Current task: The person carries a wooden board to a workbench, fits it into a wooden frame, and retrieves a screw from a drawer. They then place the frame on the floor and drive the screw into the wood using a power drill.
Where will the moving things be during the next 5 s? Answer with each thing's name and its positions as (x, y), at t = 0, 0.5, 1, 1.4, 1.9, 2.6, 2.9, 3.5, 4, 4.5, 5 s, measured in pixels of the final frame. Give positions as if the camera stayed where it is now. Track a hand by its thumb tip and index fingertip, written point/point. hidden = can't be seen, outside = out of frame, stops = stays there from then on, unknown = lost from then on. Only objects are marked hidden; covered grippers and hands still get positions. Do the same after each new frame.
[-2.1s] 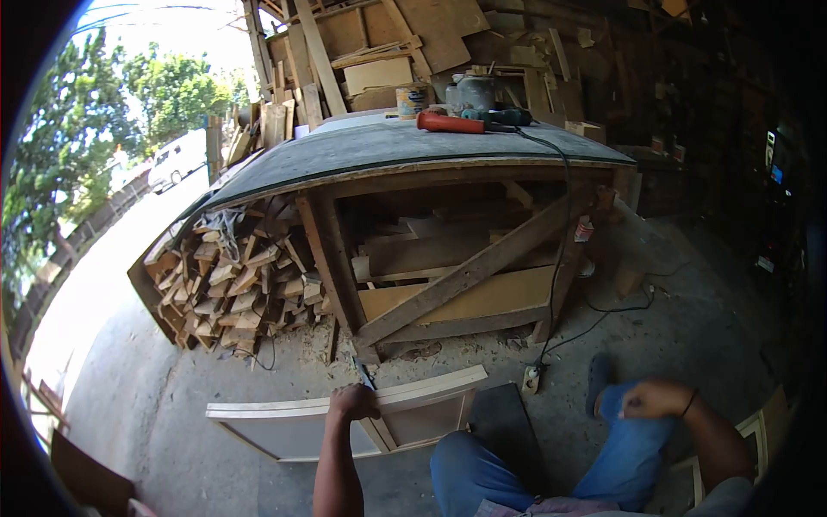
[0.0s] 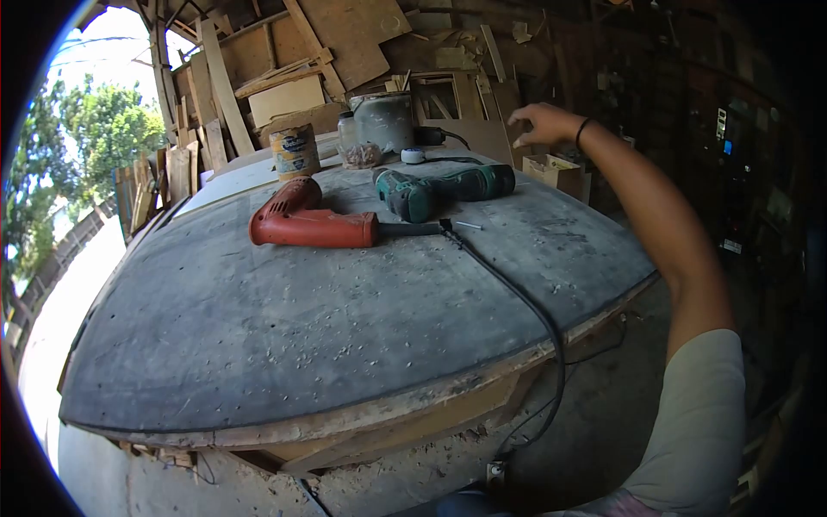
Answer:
wooden frame with two panels: hidden hidden outside outside outside outside outside outside outside outside (311, 513)
small silver screw: (468, 225) (448, 231) (429, 237) (427, 374) (423, 508) (444, 512) (450, 508) (445, 502) hidden hidden hidden

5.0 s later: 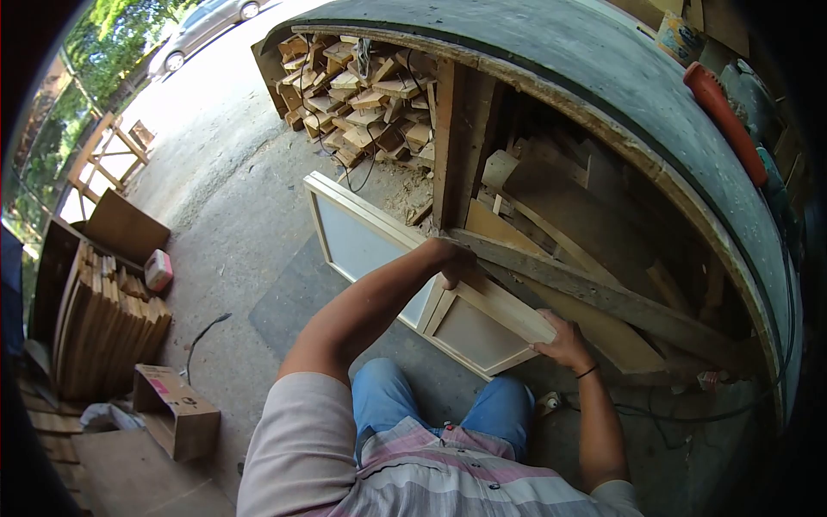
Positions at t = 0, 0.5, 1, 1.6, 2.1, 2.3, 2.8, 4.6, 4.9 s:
wooden frame with two panels: (420, 282) (436, 273) (434, 271) (434, 271) (434, 271) (434, 271) hidden hidden hidden
left hand: (443, 285)/(463, 274) (462, 267)/(479, 249) (391, 363)/(404, 323) (360, 511)/(358, 478) outside outside (722, 491)/(719, 485) unknown
right hand: (534, 347)/(540, 311) (544, 328)/(552, 292) (568, 360)/(595, 333) outside/(527, 516) outside unknown

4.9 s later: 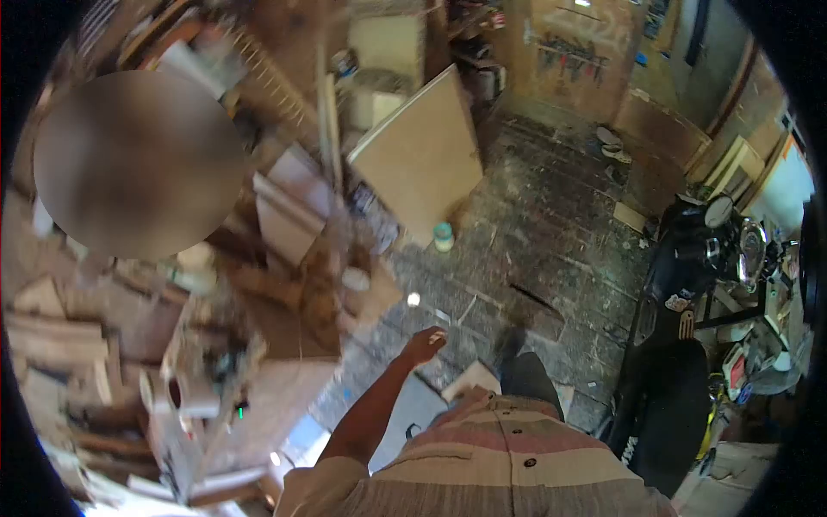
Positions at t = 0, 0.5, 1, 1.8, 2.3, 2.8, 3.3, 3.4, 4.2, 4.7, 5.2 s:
red caulking gun: hidden (474, 2) (474, 2) (463, 2) (461, 5) (462, 4) (449, 9) stops
red hand riveter with yellow grip: hidden hidden hidden hidden hidden hidden outside outside (459, 6) (461, 13) (461, 13)
left hand: (441, 340)/(440, 333) (472, 47)/(473, 45) outside outside outside outside outside outside outside outside outside
right hand: (577, 424)/(577, 425) (601, 161)/(603, 164) (590, 124)/(589, 127) (484, 4)/(485, 3) (484, 4)/outside outside (472, 4)/(471, 6) outside outside (492, 6)/(488, 8) (490, 8)/(488, 11)

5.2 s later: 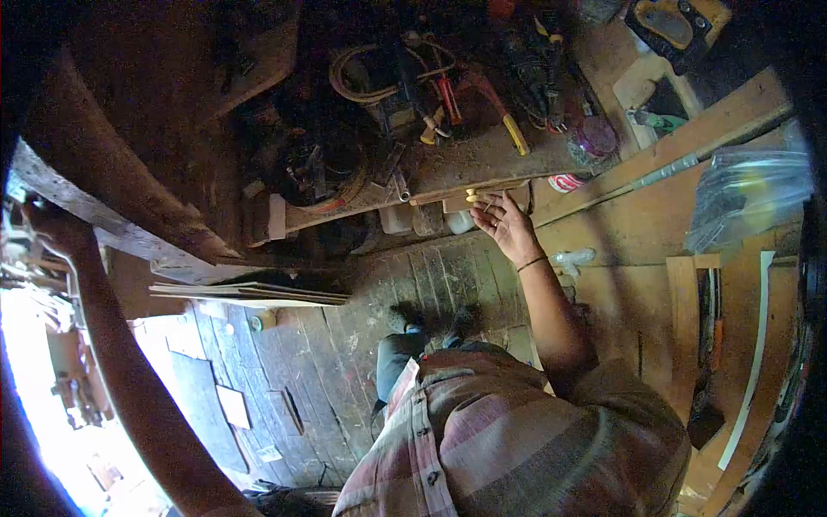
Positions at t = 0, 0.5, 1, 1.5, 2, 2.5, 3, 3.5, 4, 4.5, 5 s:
wooden drawer with brass knob: (470, 198) (471, 193) (477, 213) (479, 222) (485, 259) (485, 270) (485, 277) (485, 277) (488, 277) stops
left hand: (57, 186)/(39, 192) (61, 175)/(48, 179) (53, 182)/(45, 180) (58, 179)/(46, 181) (52, 177)/(43, 178) (39, 181)/(48, 171) (24, 202)/(40, 175) (144, 243)/(109, 245) (445, 297)/(436, 285) (449, 305)/(439, 288) (449, 330)/(440, 309)
right hand: (499, 197)/(487, 197) (461, 201)/(473, 201) (472, 251)/(481, 251) (484, 267)/(489, 274) (497, 331)/(505, 339) (503, 355)/(497, 347) (514, 329)/(521, 317) (557, 283)/(565, 268) (541, 284)/(550, 277) (545, 282)/(549, 280) (547, 304)/(546, 302)

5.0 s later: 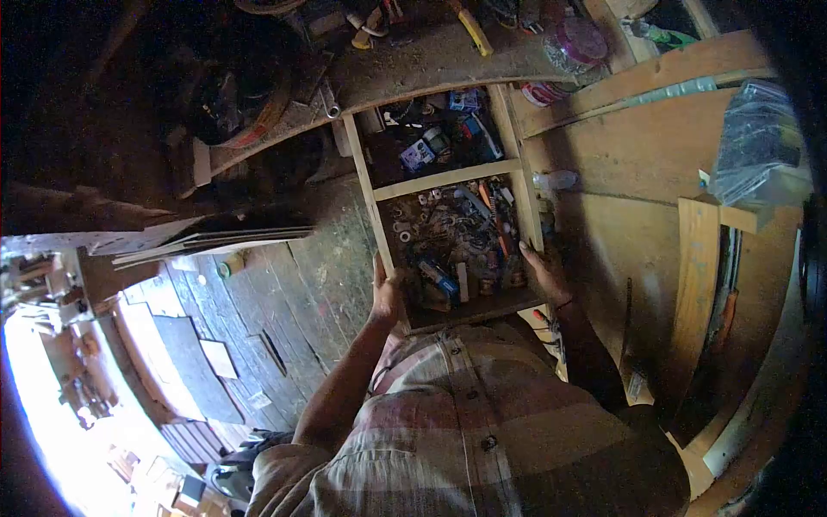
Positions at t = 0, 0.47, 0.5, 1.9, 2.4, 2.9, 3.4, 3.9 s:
small blue box: (465, 100) (465, 100) (465, 100) hidden (465, 92) (454, 82) stops
blue and white printed packet: (417, 155) (417, 155) (417, 155) (417, 155) (417, 155) (417, 155) (437, 85) (443, 99)
left hand: (404, 277)/(393, 250) (404, 277)/(386, 245) (405, 277)/(387, 245) (409, 275)/(386, 232) stops
right hand: (523, 247)/(523, 242) (521, 248)/(518, 242) (520, 248)/(518, 243) (458, 144)/(463, 130) (461, 98)/(463, 78) (449, 121)/(432, 102) (477, 111)/(471, 85) (479, 113)/(467, 83)

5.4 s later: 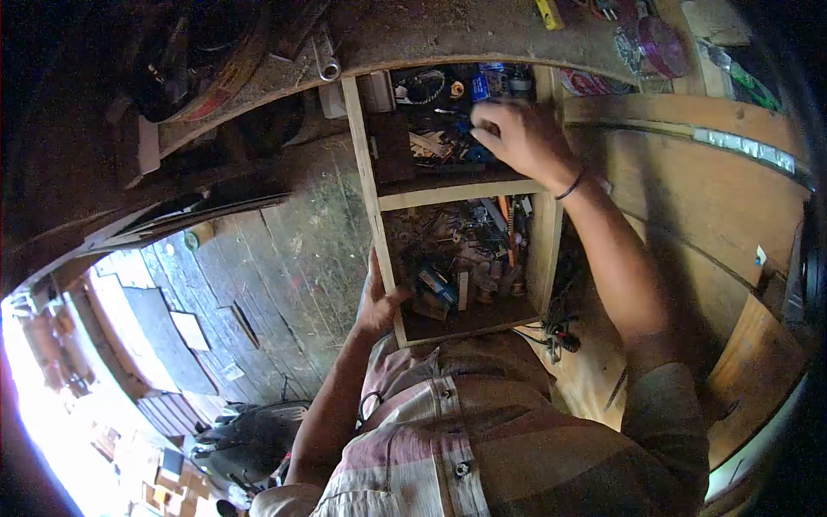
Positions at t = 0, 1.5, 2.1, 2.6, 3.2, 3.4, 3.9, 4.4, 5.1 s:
small blue box: (492, 71) (492, 71) (492, 71) (492, 71) (480, 93) (486, 115) hidden hidden hidden
round gauge with looped cable: (421, 87) (521, 154) hidden hidden (481, 167) (481, 167) (481, 167) hidden hidden
shiny metal cylinder: (376, 92) (376, 92) (376, 92) (376, 92) (376, 92) (376, 92) (376, 92) (409, 87) hidden
right hand: (488, 141)/(483, 125) (531, 168)/(511, 120) (451, 118)/(448, 76) (444, 136)/(442, 92) (468, 98)/(481, 75) (477, 123)/(481, 106) (425, 100)/(428, 78) (394, 105)/(403, 64) (397, 91)/(385, 55)

